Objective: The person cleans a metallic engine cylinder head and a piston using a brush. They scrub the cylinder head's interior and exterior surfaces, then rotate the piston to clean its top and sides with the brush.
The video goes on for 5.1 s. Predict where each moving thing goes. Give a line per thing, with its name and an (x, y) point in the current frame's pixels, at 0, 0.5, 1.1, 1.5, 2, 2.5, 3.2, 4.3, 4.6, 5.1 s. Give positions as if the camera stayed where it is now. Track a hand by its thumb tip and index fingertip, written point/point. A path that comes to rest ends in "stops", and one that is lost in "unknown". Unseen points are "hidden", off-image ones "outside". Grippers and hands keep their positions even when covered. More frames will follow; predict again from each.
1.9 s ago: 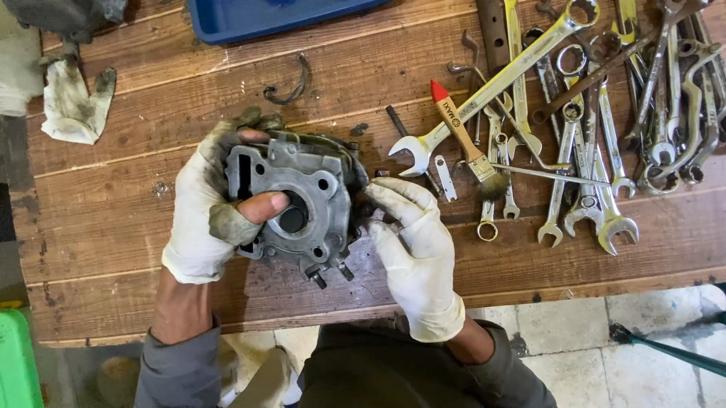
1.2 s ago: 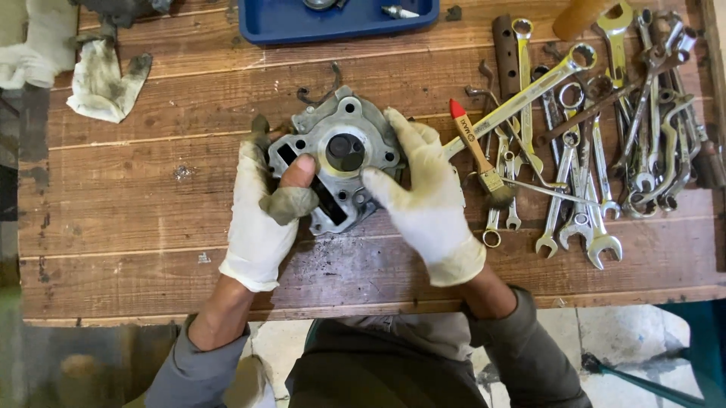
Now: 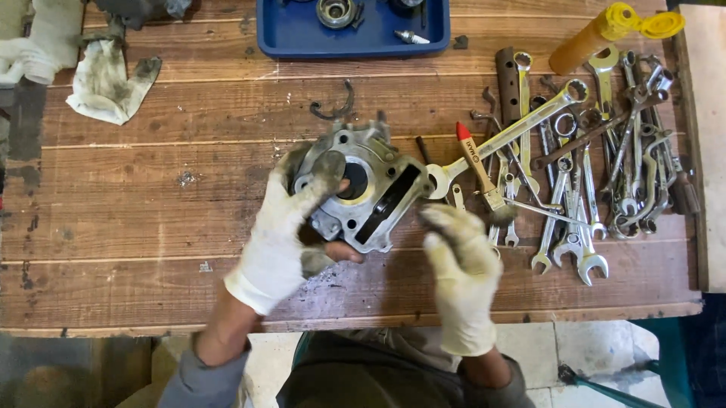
left hand: (357, 263)/(334, 168) (352, 249)/(267, 182) (337, 190)/(289, 126) (335, 192)/(296, 130) (332, 192)/(289, 128) (333, 198)/(291, 135) (329, 172)/(318, 124) (331, 169)/(316, 127) (336, 185)/(322, 129) (338, 188)/(320, 133)
right hand: (430, 237)/(430, 216) (397, 257)/(395, 199) (357, 236)/(380, 180) (353, 235)/(376, 183) (371, 248)/(379, 195) (387, 203)/(383, 194) (385, 198)/(383, 197) (380, 200)/(382, 181) (379, 202)/(381, 188) (391, 192)/(383, 190)

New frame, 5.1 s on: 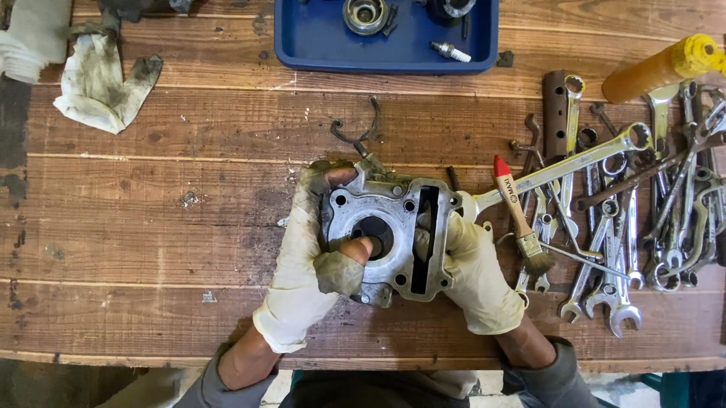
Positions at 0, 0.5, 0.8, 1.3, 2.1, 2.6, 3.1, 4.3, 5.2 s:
left hand: (365, 246)/(346, 179) (366, 248)/(350, 178) (365, 243)/(348, 176) (361, 245)/(342, 172) (348, 218)/(339, 201) (351, 222)/(338, 196) (370, 236)/(349, 211) (368, 239)/(347, 204) (363, 234)/(345, 205)
right hand: (418, 238)/(408, 232) (406, 259)/(422, 258) (405, 252)/(409, 233) (403, 258)/(409, 226) (417, 238)/(419, 239) (419, 252)/(415, 242) (418, 244)/(426, 250) (416, 251)/(415, 226) (422, 236)/(428, 240)

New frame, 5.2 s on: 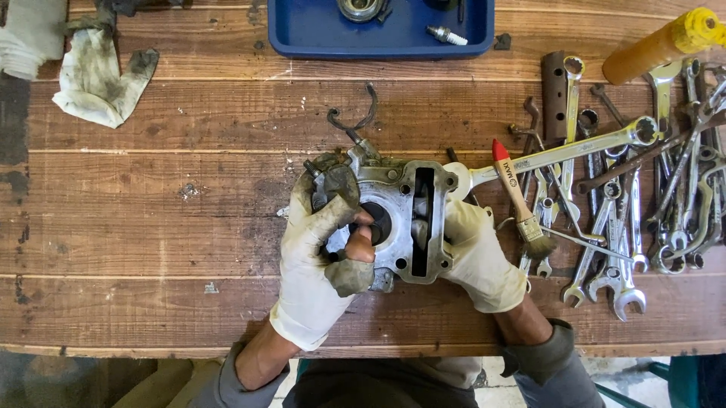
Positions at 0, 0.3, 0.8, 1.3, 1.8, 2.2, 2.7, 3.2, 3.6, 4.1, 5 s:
left hand: (360, 220)/(342, 191) (344, 205)/(337, 189) (342, 203)/(337, 189) (371, 229)/(354, 198) (340, 205)/(334, 181) (343, 207)/(336, 185) (343, 204)/(338, 184) (341, 205)/(336, 190) (345, 208)/(335, 182) (343, 207)/(335, 185) (357, 219)/(338, 182)
right hand: (421, 222)/(426, 226) (417, 221)/(429, 234) (418, 225)/(419, 224) (418, 230)/(416, 219) (417, 216)/(407, 214) (418, 230)/(411, 211) (416, 236)/(411, 219) (421, 227)/(420, 216) (422, 225)/(413, 205) (411, 224)/(404, 220) (414, 228)/(410, 213)

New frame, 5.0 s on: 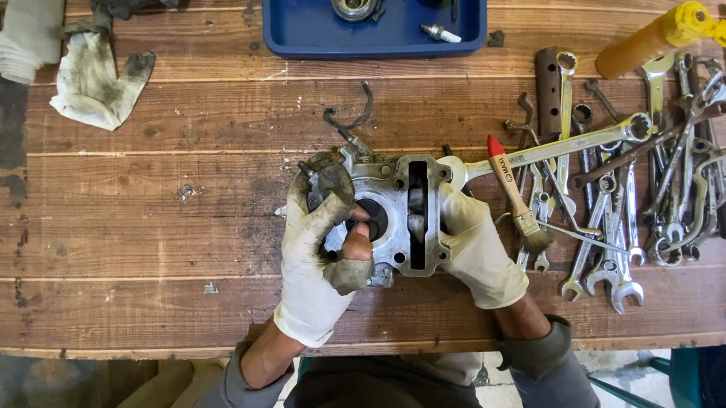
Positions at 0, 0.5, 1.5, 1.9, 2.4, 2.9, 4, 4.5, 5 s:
metal engine cylinder head: (377, 215) (377, 214) (372, 217) (368, 225) (365, 231) (389, 223) (417, 185) (417, 187) (400, 201)
left hand: (353, 216)/(334, 180) (374, 236)/(352, 197) (306, 227)/(286, 174) (324, 243)/(287, 182) (316, 254)/(266, 195) (327, 245)/(302, 197) (366, 160)/(346, 140) (366, 165)/(341, 140) (338, 211)/(325, 176)
right hand: (410, 225)/(406, 210) (417, 221)/(420, 228) (475, 263)/(475, 234) (415, 280)/(445, 225) (432, 264)/(453, 199) (479, 224)/(480, 169) (469, 130)/(452, 110) (471, 127)/(453, 111) (492, 183)/(472, 139)

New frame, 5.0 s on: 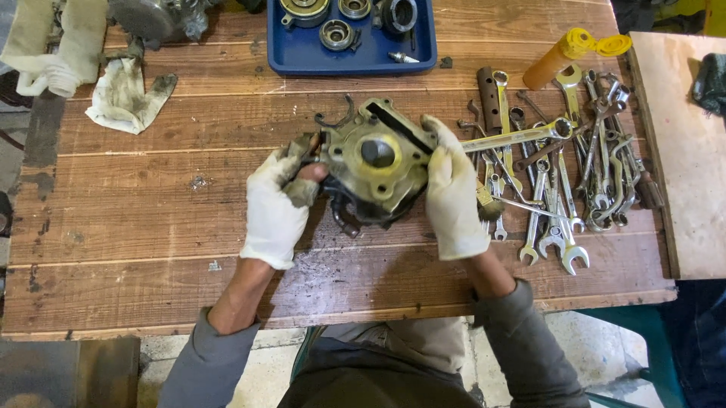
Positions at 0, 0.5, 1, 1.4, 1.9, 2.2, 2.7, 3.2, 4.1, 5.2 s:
metal engine cylinder head: (377, 162) (363, 184) (359, 182) (358, 182) (363, 190) (360, 182) (341, 187) (356, 200) (326, 208) (334, 217)
left hand: (328, 167)/(318, 143) (311, 197)/(298, 162) (350, 183)/(307, 147) (370, 173)/(316, 127) (364, 186)/(324, 149) (351, 204)/(306, 142) (328, 213)/(303, 140) (340, 211)/(301, 148) (307, 209)/(279, 165) (307, 218)/(278, 173)
right hand: (445, 143)/(428, 116) (425, 184)/(420, 143) (418, 171)/(406, 149) (409, 192)/(410, 175) (393, 180)/(390, 167) (399, 206)/(392, 178) (366, 237)/(374, 213) (358, 260)/(365, 242) (380, 210)/(382, 182) (387, 231)/(391, 204)

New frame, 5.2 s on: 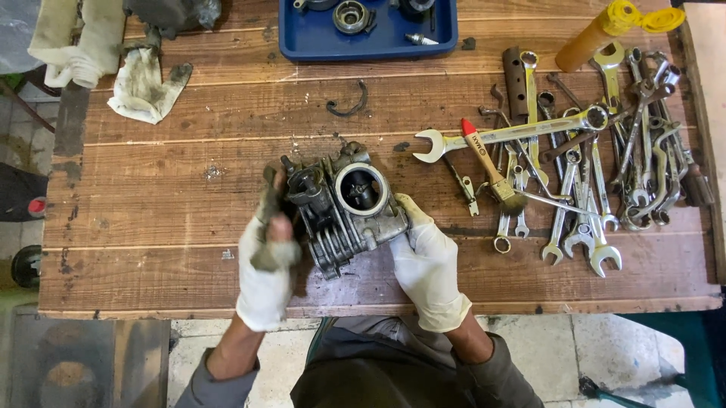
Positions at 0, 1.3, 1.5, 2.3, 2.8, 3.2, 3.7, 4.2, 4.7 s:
metal engine cylinder head: (343, 211) (336, 163) (331, 157) (321, 145) (320, 140) (324, 145) (338, 168) stops
dark metal intake elbow pipe: (415, 5) (415, 5) (415, 5) (424, 9) (412, 13) (420, 36) (451, 146) (448, 193) (446, 206)
left hand: (312, 212)/(284, 165) (346, 191)/(296, 133) (346, 191)/(300, 136) (342, 181)/(293, 128) (339, 180)/(291, 127) (340, 184)/(292, 125) (320, 200)/(269, 144) (304, 217)/(231, 174) (400, 275)/(361, 198)
right hand: (398, 226)/(402, 198) (395, 216)/(389, 172) (434, 93)/(413, 77) outside outside outside/(414, 8) (485, 121)/(466, 121) (487, 204)/(467, 174) (440, 241)/(482, 203)

